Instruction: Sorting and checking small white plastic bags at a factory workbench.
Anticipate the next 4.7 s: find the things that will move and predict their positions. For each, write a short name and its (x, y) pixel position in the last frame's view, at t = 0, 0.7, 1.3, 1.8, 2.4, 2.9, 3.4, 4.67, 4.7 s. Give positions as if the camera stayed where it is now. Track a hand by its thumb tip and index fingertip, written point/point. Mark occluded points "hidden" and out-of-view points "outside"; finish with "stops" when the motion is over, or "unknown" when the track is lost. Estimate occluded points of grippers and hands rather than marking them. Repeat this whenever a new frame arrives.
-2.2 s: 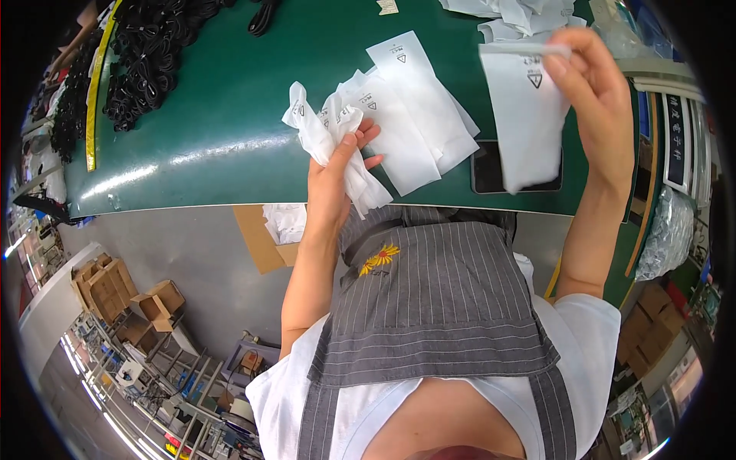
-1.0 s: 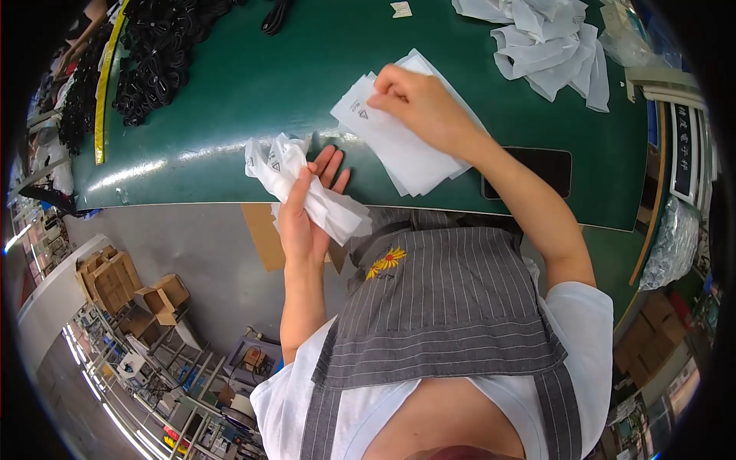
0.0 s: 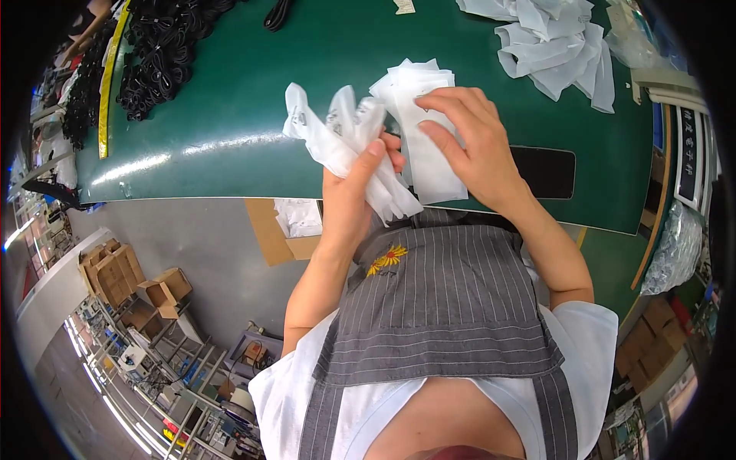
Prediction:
stack of flat white plastic bags: (428, 132) (417, 97) stops
bunch of crumpled white plastic bags: (345, 144) (336, 126) (328, 124) (320, 121) (302, 129) (293, 117) (385, 119) (315, 117) (313, 117)
white plastic bag: hidden (417, 176) (416, 177) (413, 172) (403, 159) (402, 148) (432, 143) hidden hidden
left hand: (377, 142)/(379, 126) (375, 132)/(379, 122) (372, 124)/(377, 122) (368, 120)/(371, 121) (349, 124)/(356, 126) (340, 108)/(345, 113) (401, 105)/(414, 98) (387, 121)/(381, 109) (381, 117)/(376, 110)
right hand: (425, 130)/(426, 107) (408, 138)/(399, 130) (417, 131)/(409, 125) (425, 127)/(421, 122) (421, 106)/(415, 102) (434, 180)/(420, 175) (447, 169)/(434, 169) (437, 108)/(436, 103) (441, 106)/(440, 101)

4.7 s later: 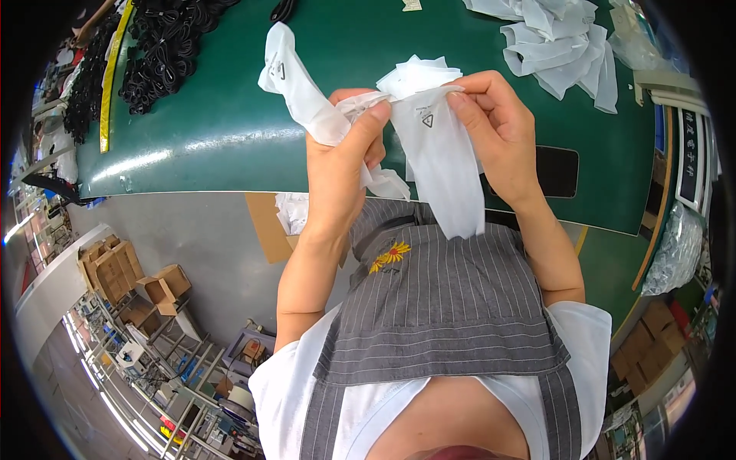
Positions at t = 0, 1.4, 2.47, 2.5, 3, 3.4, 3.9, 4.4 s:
bunch of crumpled white plastic bags: (320, 109) (357, 121) (320, 97) (313, 96) (312, 91) hidden hidden hidden
white plastic bag: (442, 159) (446, 105) (446, 105) (446, 105) (446, 105) hidden hidden hidden
white plastic bag: hidden (400, 145) (412, 148) (410, 144) (414, 165) (427, 141) (427, 141) hidden
white plastic bag: hidden hidden hidden hidden hidden (354, 76) (332, 111) (403, 131)
left hand: (389, 110)/(383, 103) (384, 112)/(400, 97) (367, 103)/(375, 107) (360, 101)/(369, 106) (354, 91)/(366, 94) (367, 108)/(365, 90) (390, 124)/(406, 116) (385, 122)/(375, 109)
right hand: (448, 101)/(447, 96) (482, 168)/(484, 136) (419, 146)/(417, 141) (417, 156)/(415, 149) (445, 180)/(446, 170) (475, 161)/(486, 126) (436, 99)/(430, 88) (402, 120)/(414, 107)

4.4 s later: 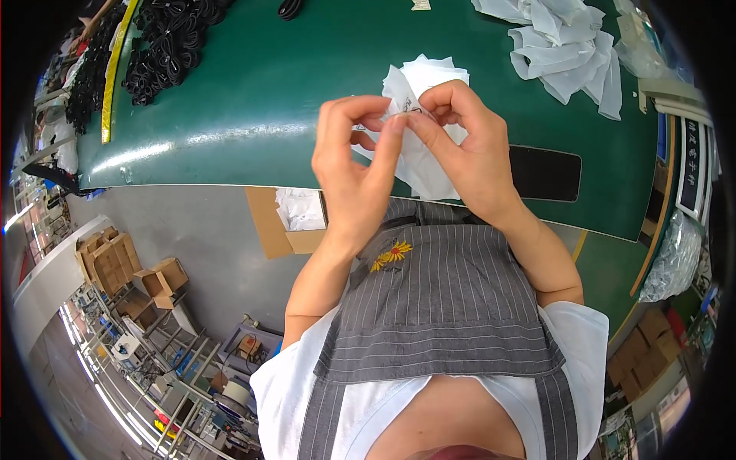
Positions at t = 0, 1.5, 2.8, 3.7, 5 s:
white plastic bag: (409, 129) (376, 130) (375, 142) (380, 148) hidden
left hand: (392, 120)/(382, 107) (287, 107)/(304, 114) (299, 101)/(311, 106) (325, 126)/(307, 110) (247, 223)/(242, 218)
right hand: (409, 119)/(422, 106) (422, 179)/(413, 182) (445, 172)/(436, 143) (383, 132)/(390, 114) outside

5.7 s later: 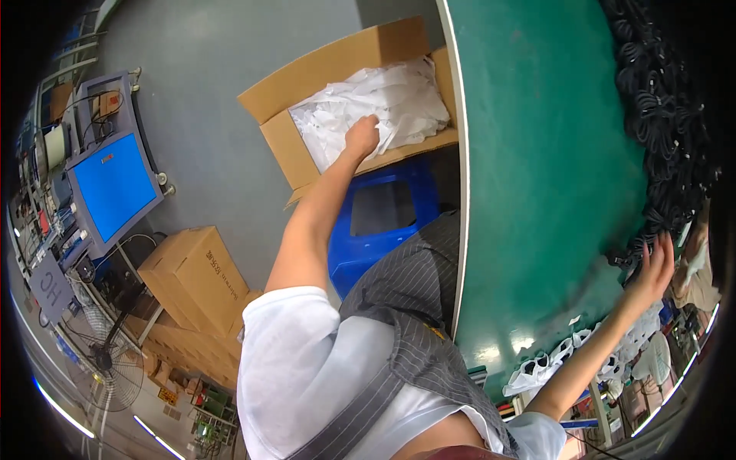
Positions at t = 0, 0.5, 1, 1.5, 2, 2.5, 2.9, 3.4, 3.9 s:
bunch of crumpled white plastic bags: hidden hidden hidden (362, 136) (508, 371) (492, 373) (481, 370) (495, 411) (495, 411)
white plastic bag: hidden hidden hidden hidden hidden (498, 387) (486, 360) (496, 393) (490, 397)
left hand: (374, 130)/(373, 125) (406, 138)/(406, 118) (417, 142)/(419, 136) (360, 121)/(364, 114) (510, 326)/(524, 301) (501, 361)/(513, 343) (498, 368)/(526, 368) (513, 378)/(522, 376) (511, 383)/(522, 379)
right hand: (653, 262)/(656, 250) (496, 178)/(499, 135) (490, 199)/(490, 167) (489, 165)/(495, 118) (543, 352)/(547, 319) (520, 383)/(524, 370) (492, 356)/(502, 355) (523, 390)/(524, 375) (516, 399)/(518, 390)

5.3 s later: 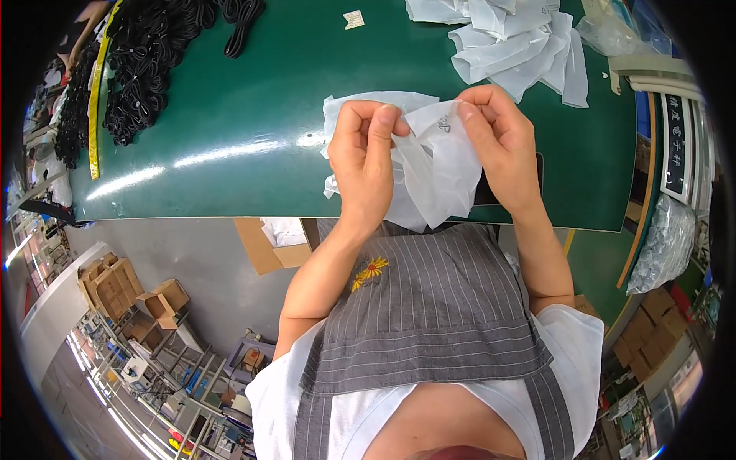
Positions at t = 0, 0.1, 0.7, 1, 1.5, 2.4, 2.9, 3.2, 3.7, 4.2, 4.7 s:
white plastic bag: (449, 149) (454, 153) (431, 157) (424, 160) (412, 133) (406, 76) (389, 62) stops
white plastic bag: (379, 103) (379, 103) (379, 103) (379, 103) (379, 103) (379, 103) (364, 112) (392, 132) (390, 125) (386, 117) (408, 95)
left hand: (396, 113)/(398, 112) (387, 113)/(392, 116) (410, 127)/(410, 130) (405, 126)/(403, 117) (329, 103)/(343, 103) (313, 83)/(306, 88) (357, 107)/(343, 93) (346, 105)/(344, 98) (352, 100)/(348, 92) (327, 79)/(330, 86) (343, 60)/(361, 74)
right hand: (460, 110)/(457, 108) (462, 109)/(459, 110) (436, 124)/(431, 123) (431, 121)/(433, 121) (466, 133)/(465, 136) (462, 64)/(464, 69) (374, 90)/(377, 69) (374, 90)/(378, 86) (380, 68)/(385, 70) (443, 129)/(447, 125) (462, 98)/(459, 93)

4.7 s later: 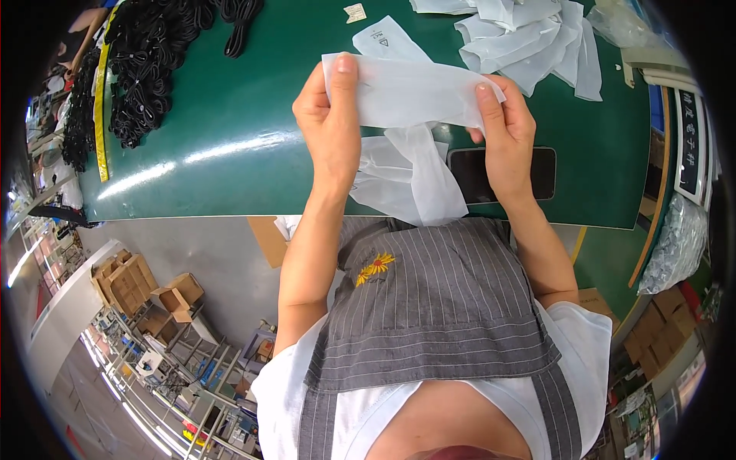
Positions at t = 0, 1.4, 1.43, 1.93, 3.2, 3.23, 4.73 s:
white plastic bag: (412, 93) (405, 62) stops
white plastic bag: (432, 172) (437, 166) (436, 165) (414, 166) (416, 139) (414, 137) (391, 62)
left hand: (343, 58)/(363, 71) (388, 114)/(396, 89) (392, 117)/(399, 87) (412, 112)/(401, 105) (381, 86)/(378, 88) (373, 82)/(371, 84) (323, 99)/(332, 97)
right hand: (470, 93)/(467, 87) (430, 124)/(431, 115) (436, 121)/(433, 114) (432, 106)/(430, 97) (451, 140)/(450, 134) (454, 143)/(453, 139) (394, 100)/(399, 100)

